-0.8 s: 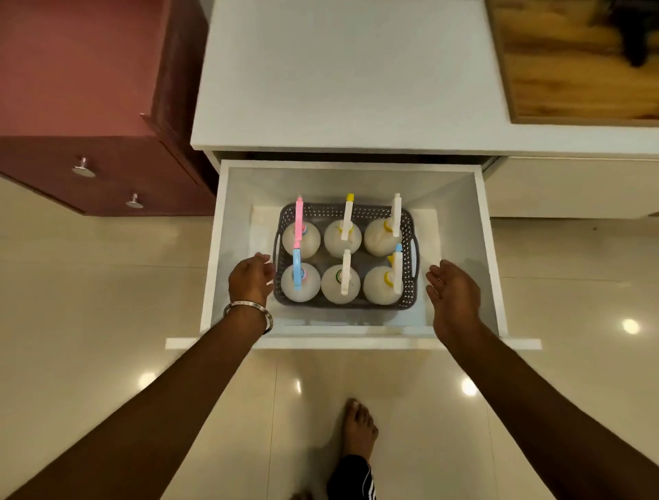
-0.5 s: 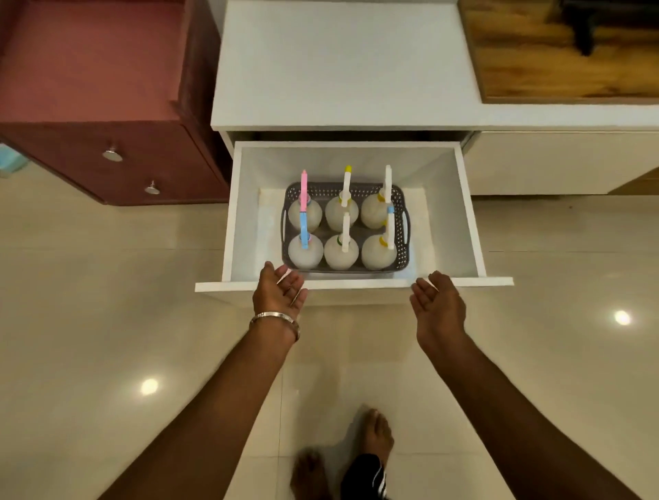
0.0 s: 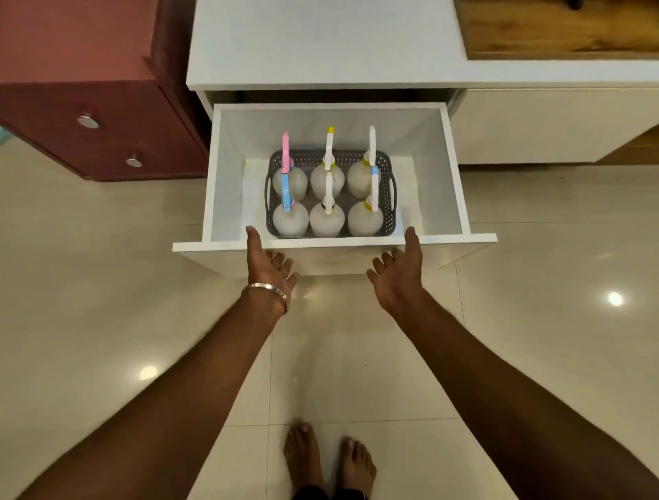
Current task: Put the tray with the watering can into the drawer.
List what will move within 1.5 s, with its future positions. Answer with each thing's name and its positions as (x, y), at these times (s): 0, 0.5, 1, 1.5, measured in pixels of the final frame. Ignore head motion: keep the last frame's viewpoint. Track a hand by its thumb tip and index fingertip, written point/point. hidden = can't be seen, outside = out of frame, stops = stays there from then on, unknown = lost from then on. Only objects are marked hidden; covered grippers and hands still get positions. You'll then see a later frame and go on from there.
white drawer: (335, 245) (333, 217) (328, 161) (327, 112)
left hand: (255, 227)/(278, 251) (255, 182)/(276, 215) (255, 115)/(274, 159) (255, 61)/(280, 107)
right hand: (404, 228)/(390, 244) (411, 179)/(380, 196) (406, 119)/(379, 155) (398, 67)/(370, 104)

